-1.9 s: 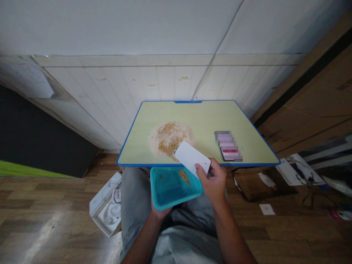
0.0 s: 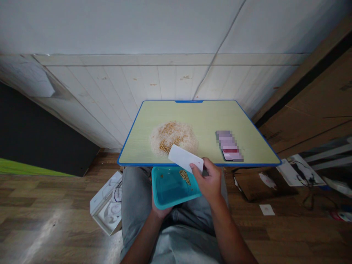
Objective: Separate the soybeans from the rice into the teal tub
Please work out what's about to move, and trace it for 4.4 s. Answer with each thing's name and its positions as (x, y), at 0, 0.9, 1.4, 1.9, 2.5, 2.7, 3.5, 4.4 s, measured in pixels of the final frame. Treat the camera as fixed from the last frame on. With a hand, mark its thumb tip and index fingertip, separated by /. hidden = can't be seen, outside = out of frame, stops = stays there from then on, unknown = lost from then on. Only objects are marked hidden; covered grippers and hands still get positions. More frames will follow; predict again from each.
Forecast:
white scraper card: (186, 159) (191, 157) (189, 159) (189, 160) (191, 159) (190, 159) (190, 161) (193, 159)

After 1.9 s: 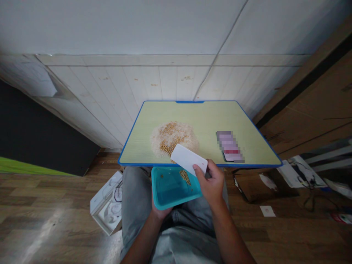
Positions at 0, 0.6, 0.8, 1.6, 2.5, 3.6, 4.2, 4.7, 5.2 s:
white scraper card: (189, 160) (192, 160) (190, 160) (191, 161) (194, 160) (192, 162) (186, 161) (184, 163) (182, 162)
right hand: (195, 165)/(200, 173) (198, 164)/(202, 173) (197, 164)/(201, 172) (197, 165)/(201, 173) (200, 164)/(203, 172) (198, 165)/(201, 172) (193, 165)/(195, 172) (191, 165)/(193, 172) (190, 163)/(190, 171)

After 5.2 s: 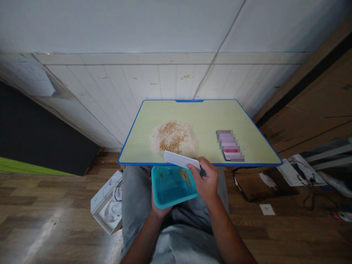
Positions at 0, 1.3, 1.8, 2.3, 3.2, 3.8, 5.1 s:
teal plastic tub: hidden (176, 186) (177, 186) (177, 186) (177, 186) (177, 186) (157, 180)
white scraper card: (181, 161) (192, 157) (205, 154) (200, 157) (195, 159) (191, 160) (149, 151)
right hand: (190, 163)/(190, 170) (197, 161)/(200, 168) (209, 159)/(210, 163) (205, 160)/(208, 166) (201, 162)/(204, 170) (198, 163)/(202, 172) (156, 153)/(154, 155)

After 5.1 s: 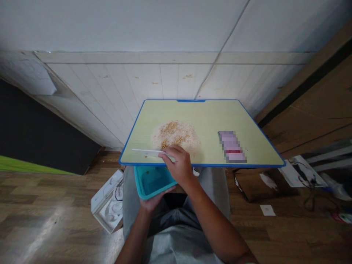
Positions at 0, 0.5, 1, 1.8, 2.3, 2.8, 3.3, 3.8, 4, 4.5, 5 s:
teal plastic tub: (158, 180) (153, 180) (168, 182) (175, 185) stops
white scraper card: (152, 152) (157, 156) (198, 151) (199, 157) (206, 152) (200, 149) (197, 152) (199, 154) (197, 156) (197, 157) (194, 159)
left hand: (144, 173)/(156, 166) (137, 173)/(152, 167) (150, 175)/(166, 170) (157, 177)/(171, 170) (158, 178)/(169, 174) (159, 176)/(171, 173) stops
right hand: (158, 153)/(156, 155) (165, 157)/(165, 160) (202, 156)/(204, 159) (204, 160)/(207, 166) (211, 157)/(212, 159) (205, 154)/(206, 158) (204, 155)/(204, 160) (205, 157)/(206, 162) (204, 158)/(205, 164) (204, 160)/(205, 165) (200, 161)/(203, 167)

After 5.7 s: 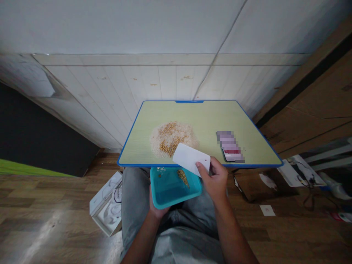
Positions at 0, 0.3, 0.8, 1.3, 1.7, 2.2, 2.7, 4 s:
white scraper card: (191, 159) (202, 155) (198, 154) (196, 156) (193, 158) (199, 156) (194, 157) (190, 151)
right hand: (197, 163)/(199, 168) (207, 158)/(207, 161) (204, 158)/(206, 164) (201, 159)/(203, 165) (199, 161)/(203, 169) (204, 160)/(205, 164) (198, 162)/(201, 168) (195, 155)/(196, 160)

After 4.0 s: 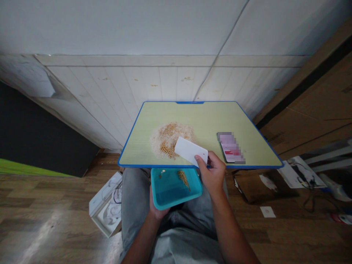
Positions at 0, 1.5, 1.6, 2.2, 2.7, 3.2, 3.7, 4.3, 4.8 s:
white scraper card: (191, 152) (191, 157) (190, 157) (186, 159) (184, 159) (195, 155) (190, 160) stops
right hand: (196, 156)/(197, 161) (196, 160)/(198, 165) (196, 161)/(198, 165) (193, 161)/(195, 167) (191, 161)/(195, 169) (200, 160)/(202, 167) (196, 165)/(199, 173) (199, 164)/(202, 170) (199, 163)/(202, 170)

